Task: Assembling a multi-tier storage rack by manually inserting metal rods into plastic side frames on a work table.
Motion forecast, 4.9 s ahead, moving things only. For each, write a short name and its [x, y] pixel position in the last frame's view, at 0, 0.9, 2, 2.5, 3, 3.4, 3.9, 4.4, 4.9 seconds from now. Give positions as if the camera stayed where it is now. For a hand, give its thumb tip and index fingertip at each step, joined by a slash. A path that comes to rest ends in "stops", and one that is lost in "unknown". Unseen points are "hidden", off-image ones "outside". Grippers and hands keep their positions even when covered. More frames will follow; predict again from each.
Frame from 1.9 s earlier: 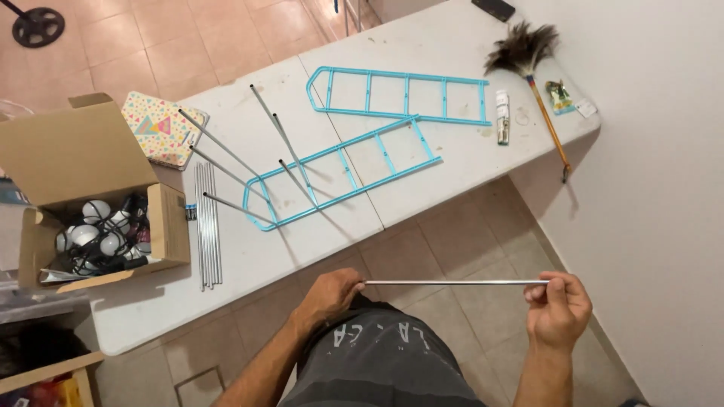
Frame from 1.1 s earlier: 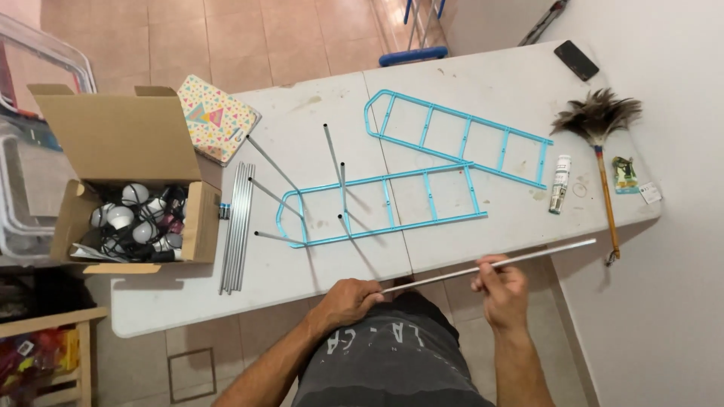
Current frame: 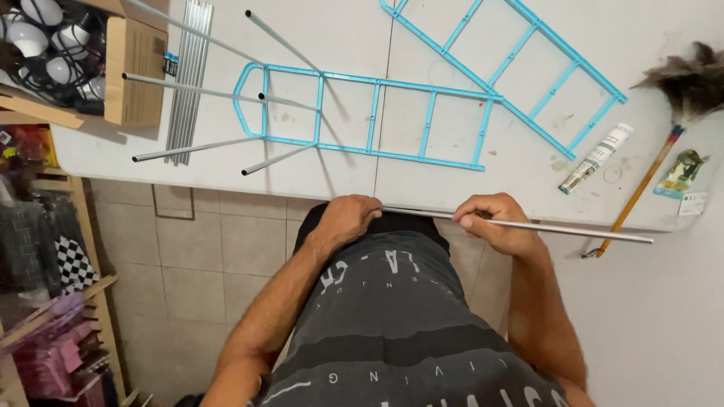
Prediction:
blue plastic side frame: [372, 115] [374, 126] [353, 118] [351, 118] [350, 117] [350, 118] [365, 124] [362, 123] [382, 132]
silver metal rod: [515, 225] [447, 170] [373, 91] [373, 84] [380, 82] [348, 78] [345, 59] [378, 78] [444, 93]
left hand: [379, 212]/[378, 211] [349, 152]/[347, 157] [354, 135]/[364, 121] [356, 134]/[365, 121] [353, 134]/[364, 120] [356, 133]/[365, 120] [372, 136]/[381, 117] [368, 136]/[376, 124] [385, 135]/[387, 125]
right hand: [462, 219]/[454, 220] [426, 154]/[420, 157] [353, 82]/[350, 81] [356, 79]/[350, 85] [359, 72]/[358, 93] [330, 74]/[333, 78] [373, 48]/[371, 54] [390, 80]/[402, 88] [391, 98]/[398, 96]

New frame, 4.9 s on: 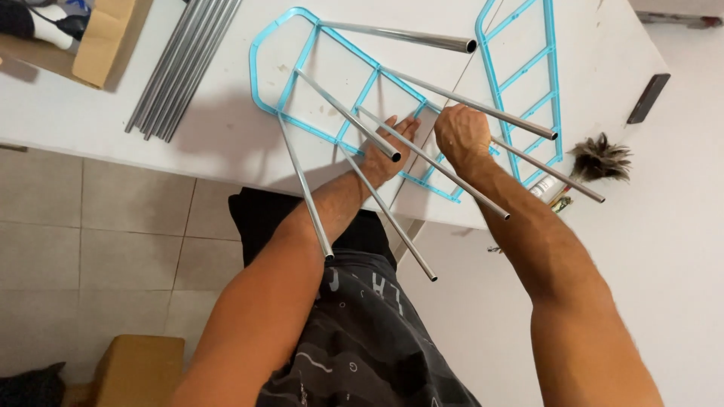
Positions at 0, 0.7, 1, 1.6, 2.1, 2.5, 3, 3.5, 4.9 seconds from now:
silver metal rod: hidden hidden hidden hidden [203, 17] [231, 55] [329, 303] [439, 336] [478, 200]
left hand: [398, 136]/[402, 126] [408, 142]/[413, 130] [400, 152]/[409, 138] [250, 206]/[247, 200] [181, 113]/[173, 108] [202, 152]/[201, 151] [213, 280]/[225, 274] [336, 269]/[333, 258] [352, 187]/[367, 169]
right hand: [449, 126]/[454, 124] [457, 118]/[458, 125] [510, 177]/[518, 165] [423, 310]/[420, 279] [377, 332]/[385, 298] [342, 337]/[349, 303] [296, 383]/[313, 307] [482, 367]/[468, 353] [443, 173]/[440, 183]

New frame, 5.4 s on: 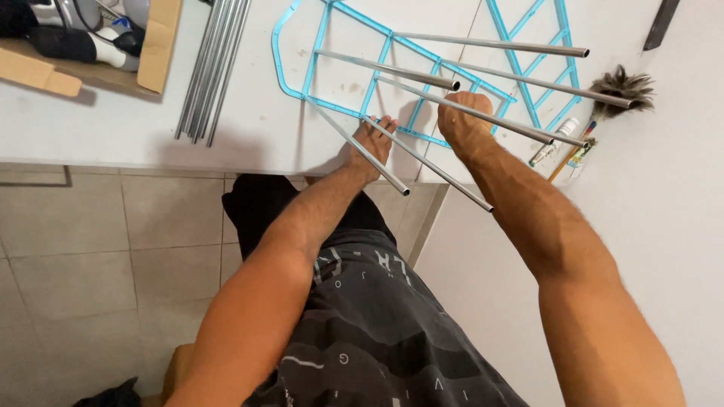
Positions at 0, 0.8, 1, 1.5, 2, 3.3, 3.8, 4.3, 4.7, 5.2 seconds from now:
silver metal rod: hidden hidden hidden hidden [256, 38] [451, 231] [494, 202] [488, 190] [484, 164] [481, 174]
left hand: [383, 152]/[392, 138] [374, 159]/[378, 155] [304, 134]/[304, 155] [228, 112]/[222, 110] [248, 123]/[241, 123] [384, 201]/[375, 190] [354, 159]/[364, 133] [344, 152]/[358, 127] [348, 160]/[359, 129] [348, 160]/[357, 131]
right hand: [451, 112]/[457, 118] [474, 120]/[476, 127] [513, 150]/[509, 139] [463, 225]/[465, 228] [433, 236]/[430, 236] [485, 259]/[489, 251] [478, 191]/[467, 183] [458, 174]/[456, 172] [446, 161]/[450, 159] [445, 154]/[447, 161]

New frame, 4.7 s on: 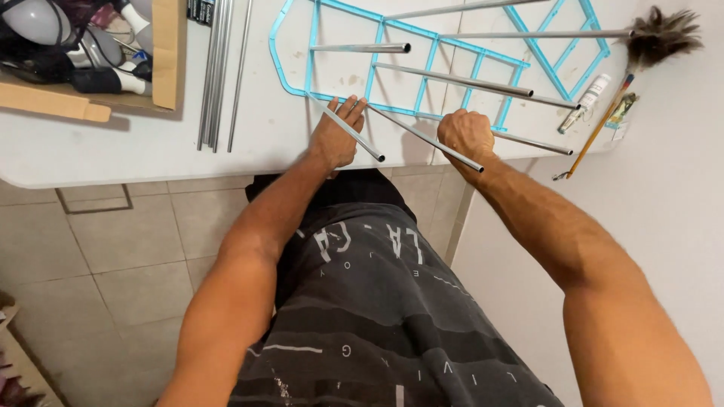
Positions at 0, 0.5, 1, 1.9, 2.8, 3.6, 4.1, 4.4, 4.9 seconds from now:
silver metal rod: hidden hidden hidden hidden hidden hidden [251, 84] [399, 234] [537, 280]
silver metal rod: hidden hidden hidden hidden hidden hidden [236, 64] [377, 216] [471, 220]
silver metal rod: hidden hidden hidden hidden hidden hidden [242, 72] [386, 223] [476, 238]
left hand: [353, 149]/[360, 118] [352, 149]/[358, 120] [342, 147]/[349, 128] [231, 93]/[216, 74] [240, 102]/[231, 91] [236, 106]/[233, 100] [247, 175]/[246, 171] [363, 283]/[356, 280] [450, 270]/[438, 265]
right hand: [453, 136]/[457, 133] [448, 128]/[452, 135] [451, 128]/[452, 129] [418, 215]/[419, 197] [414, 213]/[409, 209] [407, 220]/[411, 223] [433, 236]/[436, 235] [465, 265]/[464, 254] [551, 281]/[536, 272]

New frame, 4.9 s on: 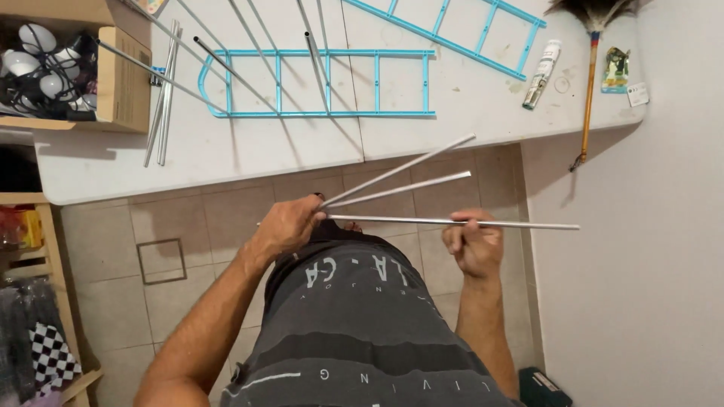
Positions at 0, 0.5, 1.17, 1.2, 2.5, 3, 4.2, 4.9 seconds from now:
silver metal rod: [452, 222] [526, 128] [449, 26] [448, 16] outside outside outside outside
silver metal rod: [379, 181] [342, 171] [397, 140] [397, 140] [397, 140] [397, 140] [426, 148] [455, 60]
silver metal rod: [379, 194] [337, 178] [389, 143] [389, 143] [389, 143] [389, 143] [384, 144] [351, 129]
left hand: [324, 213]/[317, 214] [315, 183]/[305, 187] [380, 143]/[373, 139] [381, 145]/[373, 141] [375, 140]/[372, 135] [373, 139]/[370, 134] [380, 147]/[377, 147] [349, 135]/[346, 130]
right hand: [474, 220]/[454, 216] [511, 177]/[507, 182] [463, 37]/[467, 43] [462, 35]/[466, 41] [409, 10]/[417, 10] [413, 14]/[424, 17] [410, 129]/[415, 131] [434, 55]/[438, 60]

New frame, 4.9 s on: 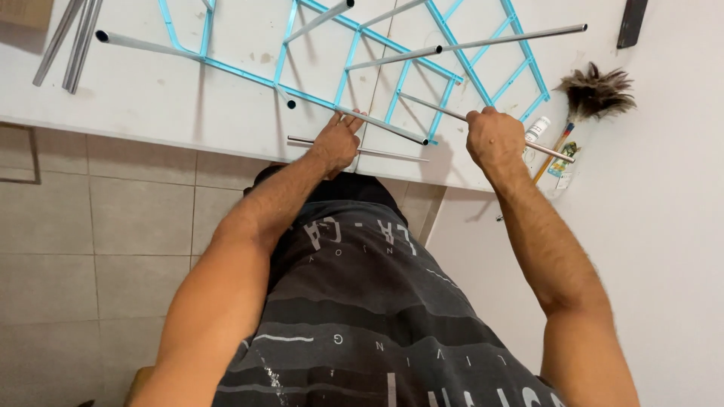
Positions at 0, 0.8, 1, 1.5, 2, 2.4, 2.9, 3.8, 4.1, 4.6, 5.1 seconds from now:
silver metal rod: [484, 127] [471, 128] [470, 119] [478, 112] [475, 112] [486, 117] [464, 107] stops
silver metal rod: [360, 150] [360, 150] [360, 150] [360, 150] [360, 150] [360, 150] [380, 152] [439, 192] [455, 205] [461, 169] [461, 146]
left hand: [356, 155]/[352, 143] [357, 155]/[355, 141] [358, 155]/[356, 142] [360, 155]/[357, 144] [358, 154]/[356, 141] [358, 153]/[354, 146] [357, 157]/[357, 157] [361, 173]/[359, 170] [378, 175]/[377, 164] [353, 156]/[363, 129] [351, 150]/[363, 130]
right hand: [478, 129]/[476, 132] [455, 130]/[460, 129] [446, 122]/[451, 121] [456, 116]/[461, 121] [458, 109]/[459, 108] [513, 127]/[518, 134] [534, 164]/[527, 167] [489, 212]/[494, 207] [427, 190]/[424, 192] [438, 159]/[433, 162] [424, 142]/[426, 148]

